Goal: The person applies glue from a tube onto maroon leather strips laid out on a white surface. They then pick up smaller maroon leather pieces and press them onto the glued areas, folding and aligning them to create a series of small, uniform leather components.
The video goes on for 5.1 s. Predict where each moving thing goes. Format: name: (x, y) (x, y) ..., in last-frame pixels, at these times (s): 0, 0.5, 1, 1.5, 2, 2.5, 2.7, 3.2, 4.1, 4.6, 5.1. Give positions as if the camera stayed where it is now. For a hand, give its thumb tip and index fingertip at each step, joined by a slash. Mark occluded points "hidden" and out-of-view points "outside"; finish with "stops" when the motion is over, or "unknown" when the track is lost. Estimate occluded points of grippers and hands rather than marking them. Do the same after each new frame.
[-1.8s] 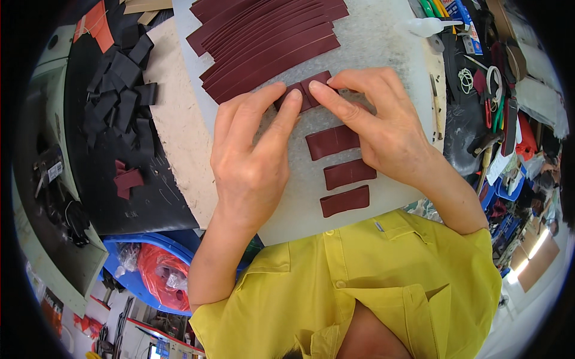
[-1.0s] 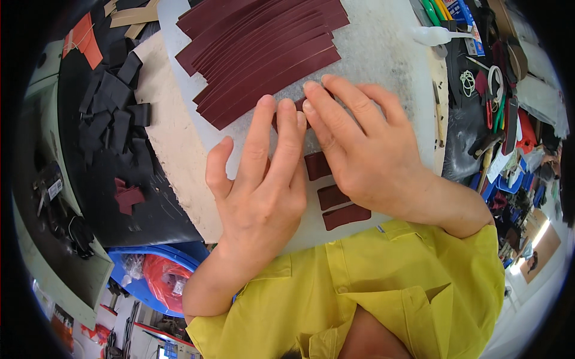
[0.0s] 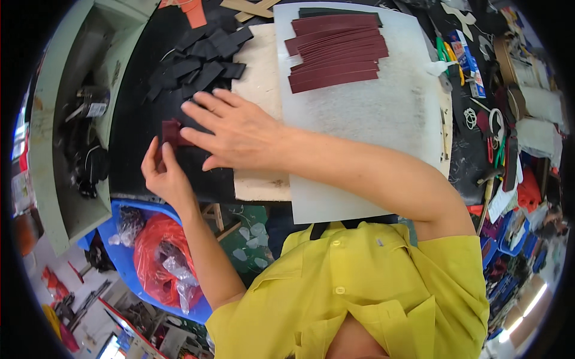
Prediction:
small white glue bottle: (437, 68) (437, 68) (437, 68) (437, 68) (437, 68) (437, 68) (437, 68) (437, 68) (437, 68) (435, 66) (463, 112)
maroon leather strip: hidden (347, 144) (362, 159) (365, 164) (363, 167) (373, 164) (362, 170) (371, 169) stops
maroon leather strip: hidden (351, 108) (360, 110) (337, 121) (355, 121) (355, 121) (355, 121) (367, 109) (359, 119) (354, 117) (354, 117)
maroon leather strip: hidden (352, 95) (356, 103) (342, 88) (358, 98) (358, 98) (358, 98) (360, 98) (358, 93) (350, 98) (364, 89)
maroon leather strip: hidden (352, 120) (367, 127) (354, 148) (371, 142) (367, 143) (353, 146) (457, 128) hidden hidden hidden
left hand: (167, 143)/(158, 137) (294, 138)/(303, 120) (356, 180)/(340, 127) (366, 205)/(339, 149) (370, 194)/(352, 119) (370, 232)/(360, 170) (368, 239)/(356, 181) (373, 183)/(356, 116) (365, 175)/(336, 99) (370, 217)/(352, 137) (372, 189)/(344, 103)
right hand: (215, 162)/(192, 127) (365, 179)/(371, 131) (386, 185)/(389, 154) (360, 127)/(361, 95) (384, 180)/(387, 156) (405, 136)/(406, 128) (390, 146)/(383, 136) (472, 134)/(471, 129) (434, 98)/(443, 84) (424, 71)/(433, 55) (452, 113)/(456, 95)

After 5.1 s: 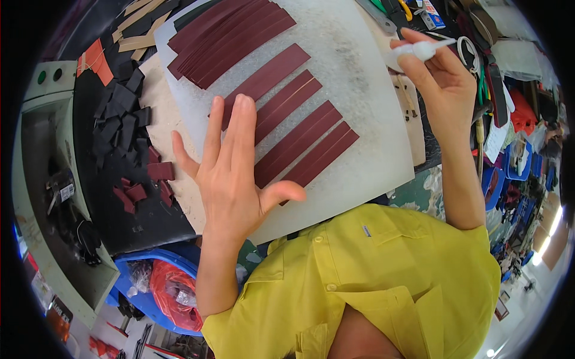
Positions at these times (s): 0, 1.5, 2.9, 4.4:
small white glue bottle: (415, 52) (344, 151) (296, 93) hidden
maroon leather strip: (266, 77) (256, 87) stops
left hand: (314, 195)/(247, 105) (327, 247)/(287, 200) (298, 199)/(251, 153) (284, 202)/(283, 188)
right hand: (398, 58)/(398, 32) (374, 175)/(356, 149) (328, 108)/(307, 85) (362, 120)/(365, 91)

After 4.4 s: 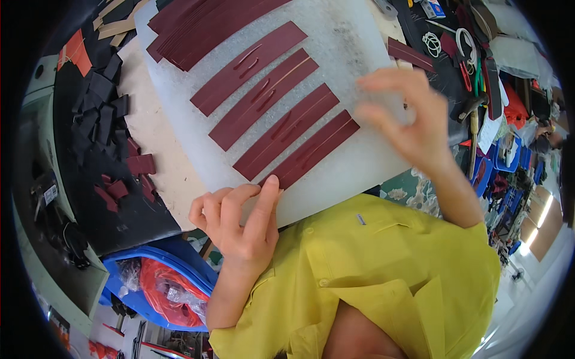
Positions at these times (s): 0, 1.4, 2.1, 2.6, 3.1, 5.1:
maroon leather strip: (311, 151) (317, 164) (313, 171) stops
maroon leather strip: (286, 130) (286, 130) (284, 129) (301, 139) (306, 135) (293, 137)
left hand: (274, 192)/(273, 178) (305, 186)/(309, 168) (279, 178)/(265, 161) (272, 159)/(262, 154) (292, 162)/(295, 139) (236, 126)/(227, 118)
right hand: (359, 105)/(364, 74) (351, 182)/(330, 157) (345, 117)/(326, 100) (338, 120)/(334, 110) (347, 146)/(324, 123) (305, 87)/(301, 79)

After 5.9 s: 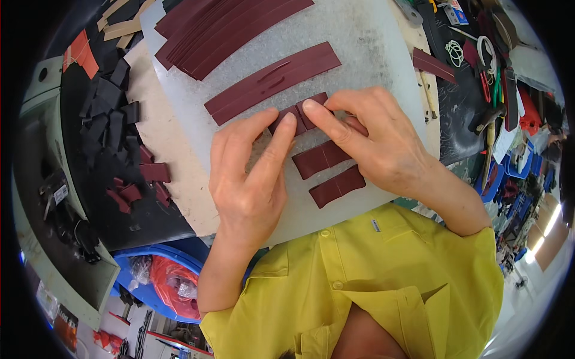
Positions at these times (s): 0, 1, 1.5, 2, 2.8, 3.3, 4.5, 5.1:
maroon leather strip: (273, 80) (273, 80) (274, 82) (275, 78) (276, 79) (275, 82) (293, 59) hidden
left hand: (281, 145)/(290, 118) (270, 146)/(283, 123) (232, 110)/(220, 94) (262, 103)/(255, 79) (260, 110)/(262, 79) (238, 125)/(258, 89) (281, 135)/(280, 105) (298, 170)/(302, 142)
right hand: (343, 140)/(316, 104) (336, 137)/(306, 115) (328, 60)/(319, 46) (335, 82)/(291, 61) (321, 104)/(287, 69) (322, 103)/(288, 69) (337, 89)/(330, 72) (382, 170)/(361, 159)

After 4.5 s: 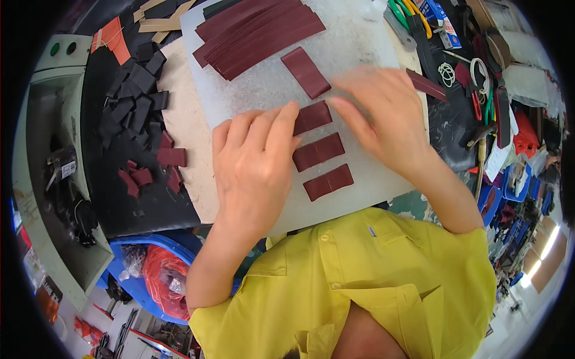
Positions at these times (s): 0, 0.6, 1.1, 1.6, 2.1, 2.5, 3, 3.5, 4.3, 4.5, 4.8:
small white glue bottle: (373, 11) (373, 11) (373, 11) (373, 11) (373, 11) (373, 11) (373, 11) (373, 11) (432, 60) (423, 125) (378, 176)
maroon leather strip: hidden hidden hidden hidden hidden (309, 139) (323, 165) (331, 160) (343, 155) (342, 163) (334, 172)
maroon leather strip: hidden hidden hidden hidden hidden hidden hidden (322, 128) (322, 136) (317, 139) (317, 139)
maroon leather strip: hidden hidden hidden hidden hidden (310, 94) (309, 92) (280, 76) (277, 81) stops
pile of folded black leather pieces: (133, 97) (133, 97) (133, 97) (123, 113) (130, 100) stops
left hand: (290, 134)/(292, 108) (301, 168)/(307, 141) (148, 190)/(134, 186) (152, 131)/(141, 122) (153, 162)/(145, 153) (263, 149)/(267, 134) (292, 136)/(272, 102) (294, 153)/(263, 99) (342, 248)/(321, 172) (349, 257)/(325, 184) (329, 251)/(302, 212)
right hand: (339, 100)/(334, 84) (374, 167)/(356, 156) (205, 178)/(172, 175) (162, 99)/(137, 94) (279, 98)/(257, 54) (353, 145)/(338, 125) (360, 142)/(348, 127) (366, 96)/(371, 64) (411, 67)/(410, 46) (406, 133)/(414, 111) (396, 179)/(391, 163)

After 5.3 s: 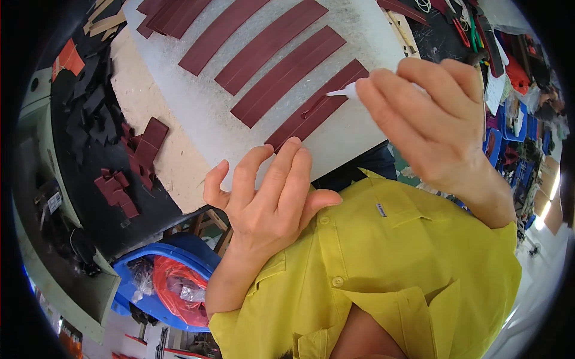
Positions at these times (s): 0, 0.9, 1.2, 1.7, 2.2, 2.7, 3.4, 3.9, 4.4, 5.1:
small white glue bottle: (352, 91) (298, 57) (289, 23) (280, 6) outside outside hidden hidden hidden hidden
left hand: (341, 191)/(296, 149) (319, 153)/(270, 113) (314, 152)/(261, 102) (301, 125)/(246, 87) (271, 95)/(216, 71) (264, 103)/(219, 82) (291, 154)/(272, 133) (307, 123)/(301, 115) (304, 133)/(311, 108) (304, 141)/(300, 118)
right hand: (388, 135)/(366, 96) (355, 91)/(322, 53) (352, 51)/(322, 24) (342, 27)/(311, 9) outside outside (366, 85)/(356, 65) (352, 106)/(332, 86) (364, 112)/(321, 91) (357, 120)/(322, 95)

